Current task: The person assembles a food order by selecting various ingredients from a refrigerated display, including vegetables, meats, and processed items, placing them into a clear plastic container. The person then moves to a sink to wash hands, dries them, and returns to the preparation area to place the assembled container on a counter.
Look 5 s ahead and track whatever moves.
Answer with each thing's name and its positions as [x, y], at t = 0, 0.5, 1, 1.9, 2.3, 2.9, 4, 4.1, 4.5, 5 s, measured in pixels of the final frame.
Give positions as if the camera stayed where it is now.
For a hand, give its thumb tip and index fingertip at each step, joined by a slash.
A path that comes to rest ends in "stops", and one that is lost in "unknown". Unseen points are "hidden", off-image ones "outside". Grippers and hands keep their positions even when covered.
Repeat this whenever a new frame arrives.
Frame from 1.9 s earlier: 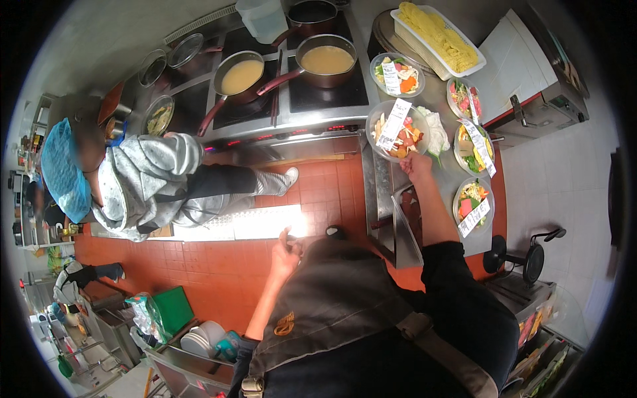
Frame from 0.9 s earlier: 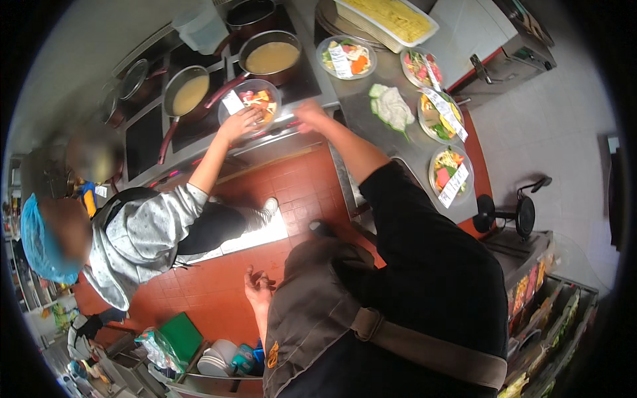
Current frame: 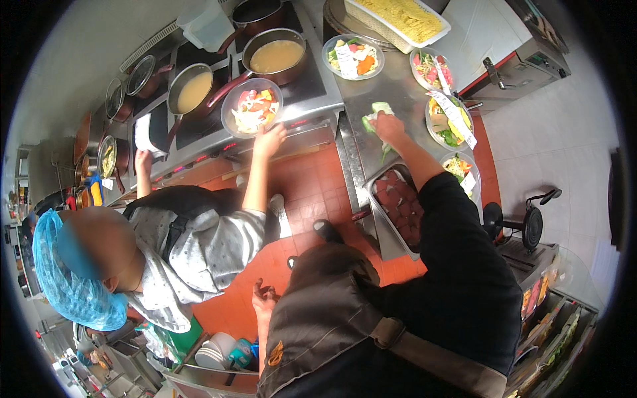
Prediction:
left hand: [270, 289]/[260, 280] [264, 300]/[254, 294] [267, 301]/[256, 295] [271, 307]/[270, 305] [243, 332]/[248, 331] [257, 383]/[258, 381] outside outside outside outside
right hand: [374, 124]/[380, 122] [380, 113]/[378, 128] [374, 129]/[374, 110] [372, 113]/[368, 104] [264, 230]/[263, 227] [210, 304]/[210, 302] [207, 365]/[207, 361] [217, 376]/[219, 373] outside outside

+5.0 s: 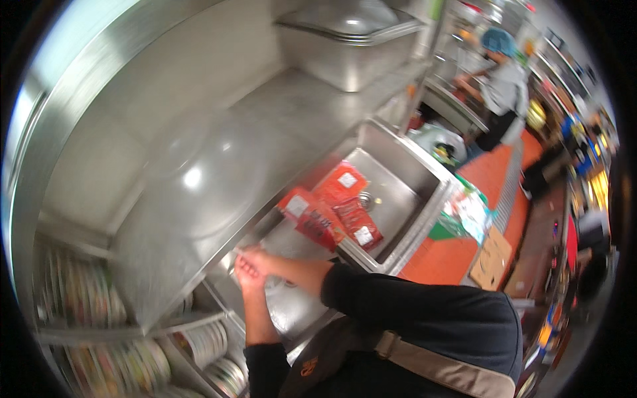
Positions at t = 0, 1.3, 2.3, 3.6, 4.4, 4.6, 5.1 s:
left hand: [238, 253]/[247, 249] [256, 249]/[259, 243] [246, 254]/[246, 247] [249, 245]/[251, 246] [231, 251]/[240, 244] [229, 250]/[241, 244] [234, 252]/[244, 241]
right hand: [242, 246]/[237, 257] [271, 255]/[268, 244] [239, 248]/[242, 242] [249, 258]/[243, 256] [233, 248]/[232, 245] [240, 262]/[238, 258] [236, 246]/[242, 244]

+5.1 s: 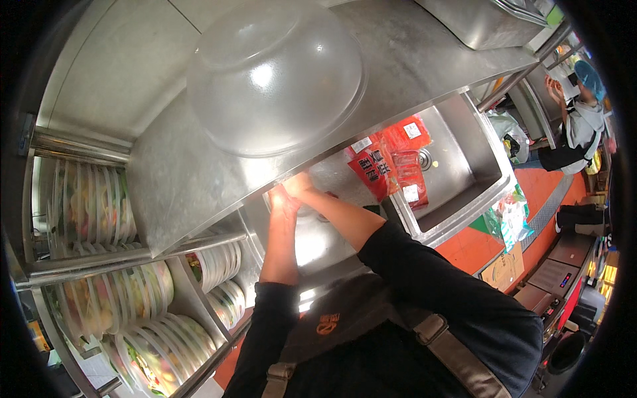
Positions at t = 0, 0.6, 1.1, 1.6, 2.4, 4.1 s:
left hand: [275, 172]/[289, 162] [287, 169]/[301, 169] [286, 165]/[292, 158] [282, 169]/[281, 171] [278, 148]/[280, 156] [492, 266]/[492, 260]
right hand: [280, 165]/[286, 165] [286, 176]/[281, 181] [294, 172]/[294, 161] [324, 203]/[322, 193] [361, 249]/[357, 239] [419, 347]/[414, 348]

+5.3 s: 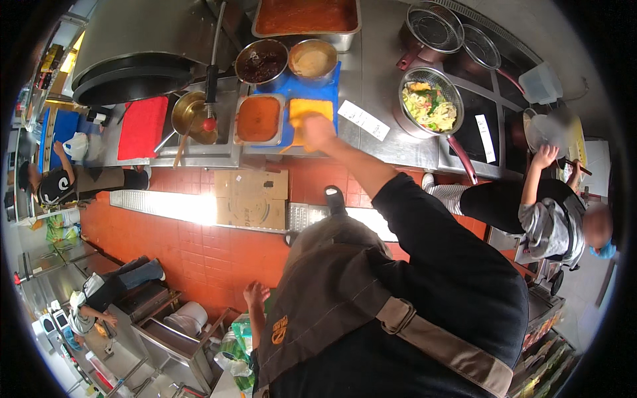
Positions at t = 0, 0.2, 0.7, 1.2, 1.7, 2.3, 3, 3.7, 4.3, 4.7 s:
yellow towel: [310, 117] [314, 122] [225, 221] [194, 257] [196, 261] [158, 223] [155, 239] [164, 270] [200, 243] [258, 184]
left hand: [258, 282]/[258, 280] [245, 251]/[247, 248] [228, 198]/[246, 192] [182, 246]/[192, 250] [169, 252]/[164, 237] [157, 244]/[152, 220] [183, 250]/[147, 240] [157, 266]/[157, 251] [189, 232]/[197, 211] [259, 173]/[270, 161]
right hand: [305, 129]/[306, 123] [329, 107]/[324, 102] [243, 242]/[229, 235] [176, 231]/[188, 245] [158, 236]/[157, 229] [158, 200]/[156, 199] [154, 206]/[153, 202] [159, 276]/[170, 299] [171, 232]/[161, 213] [268, 232]/[263, 204]

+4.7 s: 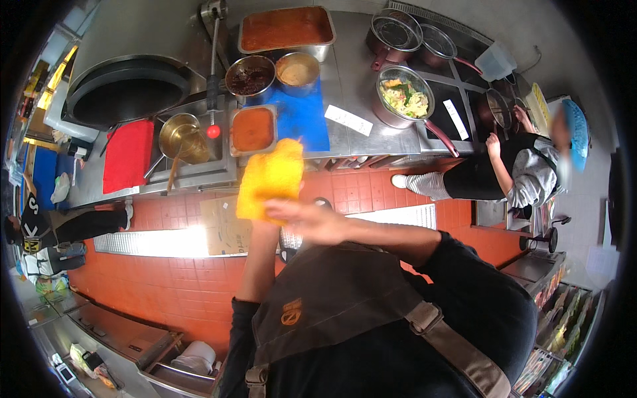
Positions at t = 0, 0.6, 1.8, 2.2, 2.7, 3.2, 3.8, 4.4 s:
yellow towel: [270, 182] [322, 174] [306, 129] stops
wire mesh strainer: [405, 94] [405, 94] [405, 94] [408, 93] [422, 88] [432, 75] [363, 123] [132, 33]
blanched mixed vegetables: [404, 98] [404, 98] [404, 98] [402, 98] [417, 94] [427, 80] [362, 132] [128, 41]
lever with red knob: [213, 131] [213, 131] [213, 131] [212, 131] [184, 118] [149, 80] [157, 71] [157, 71]
black tilting drum wok: [129, 93] [129, 93] [129, 93] [133, 91] [117, 75] [112, 48] stops
left hand: [267, 173]/[275, 163] [297, 178]/[306, 173] [185, 150]/[187, 144] [191, 129]/[199, 116] [160, 114]/[168, 110] [133, 70]/[143, 66] [146, 98]/[157, 81] [159, 257]/[162, 254]
right hand: [289, 225]/[277, 200] [337, 171]/[330, 164] [433, 101]/[434, 100] [426, 92]/[424, 93] [438, 104]/[438, 103] [452, 98]/[454, 98] [412, 139]/[412, 136] [144, 25]/[150, 20]

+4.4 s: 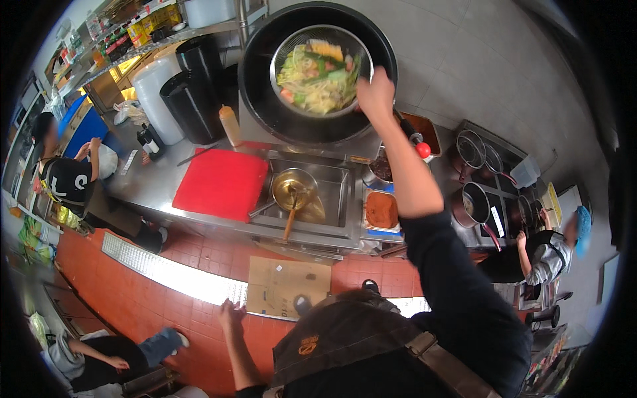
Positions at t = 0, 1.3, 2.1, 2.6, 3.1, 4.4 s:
wire mesh strainer: [320, 72] [474, 200] stops
blanched mixed vegetables: [318, 77] [310, 100] stops
white paper order ticket: [438, 218] [438, 218] [430, 217] [402, 240] [199, 207] [176, 185]
wooden-handled ladle: [292, 216] [292, 216] [292, 216] [292, 216] [292, 216] [310, 208]
left hand: [228, 301]/[229, 298] [300, 282]/[298, 284] [357, 276]/[351, 275] [393, 245]/[392, 242] [201, 216]/[199, 220] [245, 240]/[252, 242]
right hand: [360, 80]/[363, 79] [476, 236]/[475, 236] [435, 231]/[436, 227] [406, 260]/[404, 244] [360, 254]/[357, 245] [311, 229]/[316, 229]

